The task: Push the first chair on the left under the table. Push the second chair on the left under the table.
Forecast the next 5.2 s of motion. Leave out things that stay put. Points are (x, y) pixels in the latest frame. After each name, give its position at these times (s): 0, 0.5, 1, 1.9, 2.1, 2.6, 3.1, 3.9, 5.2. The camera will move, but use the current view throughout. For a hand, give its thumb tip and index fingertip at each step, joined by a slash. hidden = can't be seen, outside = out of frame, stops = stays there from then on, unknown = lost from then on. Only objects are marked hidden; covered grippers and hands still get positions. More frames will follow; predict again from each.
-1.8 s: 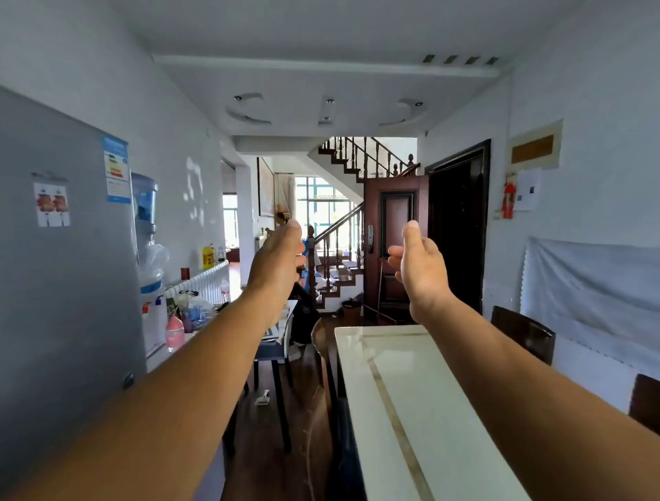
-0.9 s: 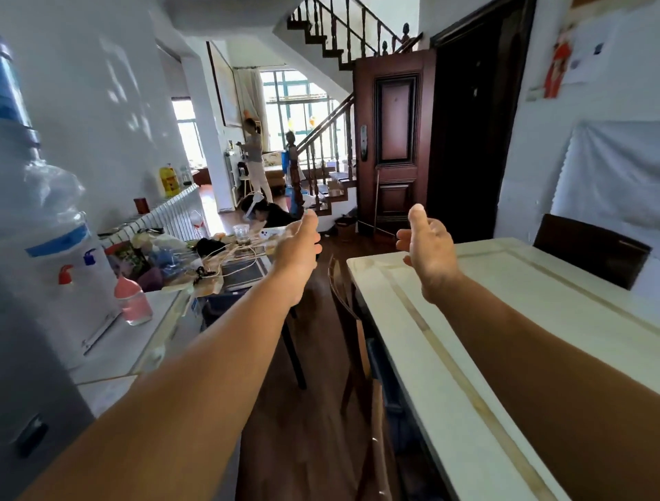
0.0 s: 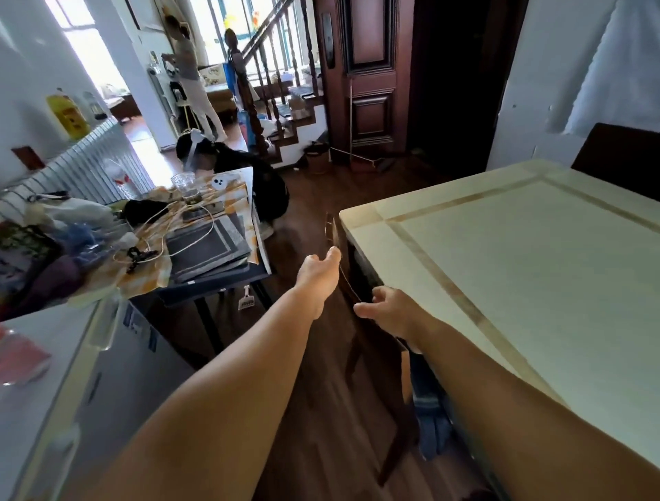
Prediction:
wooden chair with blue cushion: (376, 346) (366, 324) (345, 335) (264, 379) (262, 379) (282, 407) stops
left hand: (333, 244)/(321, 257) (355, 287)/(344, 277) (316, 298)/(309, 285) (144, 361)/(145, 345) (142, 361)/(141, 346) (111, 324)/(99, 324) outside/(214, 496) unknown
right hand: (351, 307)/(371, 290) (362, 331)/(349, 308) (319, 343)/(311, 315) (113, 430)/(141, 381) (102, 430)/(124, 393) (166, 382)/(196, 372) outside/(379, 482) unknown

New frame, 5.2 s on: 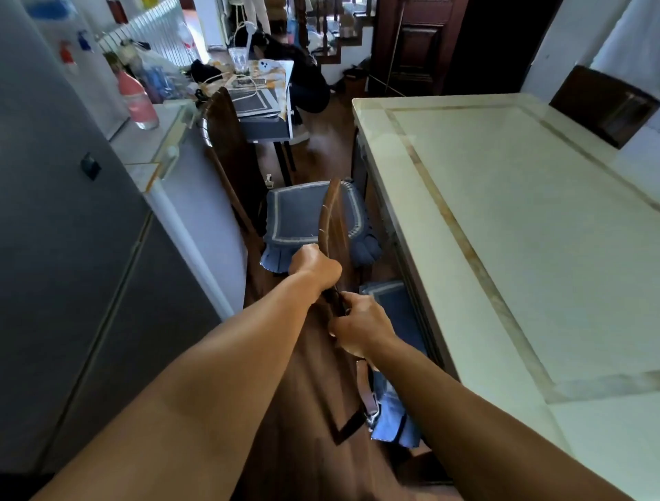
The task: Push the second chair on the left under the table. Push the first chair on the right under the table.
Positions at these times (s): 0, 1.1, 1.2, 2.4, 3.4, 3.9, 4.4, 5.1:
wooden chair with blue cushion: (366, 331) (278, 361) (277, 364) (373, 409) hidden hidden hidden hidden
left hand: (330, 270)/(327, 258) (146, 310)/(148, 297) (153, 308)/(147, 297) (530, 214)/(524, 214) outside outside outside outside
right hand: (325, 316)/(323, 306) (109, 379)/(128, 359) (101, 378)/(129, 354) (610, 245)/(568, 264) unknown

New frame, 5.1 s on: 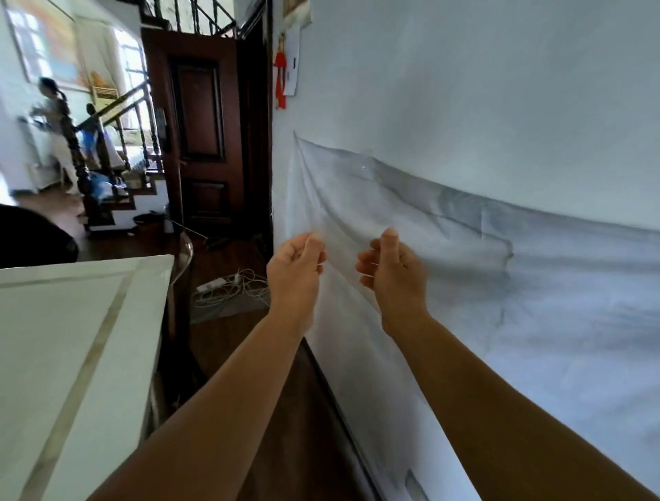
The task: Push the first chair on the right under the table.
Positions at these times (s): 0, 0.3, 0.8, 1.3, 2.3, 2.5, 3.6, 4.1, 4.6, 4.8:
wooden chair with blue cushion: (180, 315) (180, 315) (180, 315) (180, 315) (185, 320) (195, 317) (258, 315) (273, 318) (270, 333) (270, 333)
left hand: (316, 237)/(321, 236) (267, 220)/(272, 220) (206, 218)/(210, 221) (176, 249)/(166, 259) (187, 283)/(186, 284) (200, 281)/(199, 279) (302, 267)/(302, 268) (320, 263)/(318, 268) (315, 253)/(306, 260) (302, 254)/(297, 255)
right hand: (391, 229)/(368, 245) (326, 206)/(310, 219) (256, 204)/(248, 212) (203, 226)/(199, 237) (187, 266)/(195, 249) (198, 265)/(202, 248) (292, 253)/(292, 241) (308, 251)/(307, 240) (313, 235)/(318, 235) (322, 228)/(323, 233)

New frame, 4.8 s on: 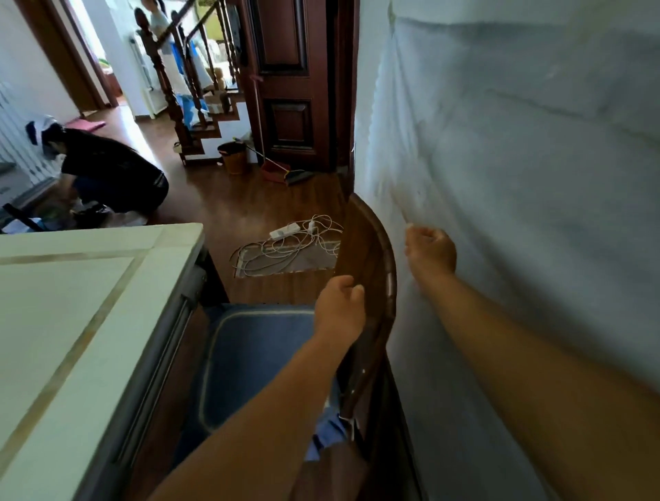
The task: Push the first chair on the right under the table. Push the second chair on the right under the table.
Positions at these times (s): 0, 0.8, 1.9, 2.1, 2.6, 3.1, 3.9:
left hand: (357, 284)/(351, 277) (327, 410)/(339, 387) unknown
right hand: (410, 227)/(411, 232) (497, 344)/(467, 376) outside outside outside outside outside

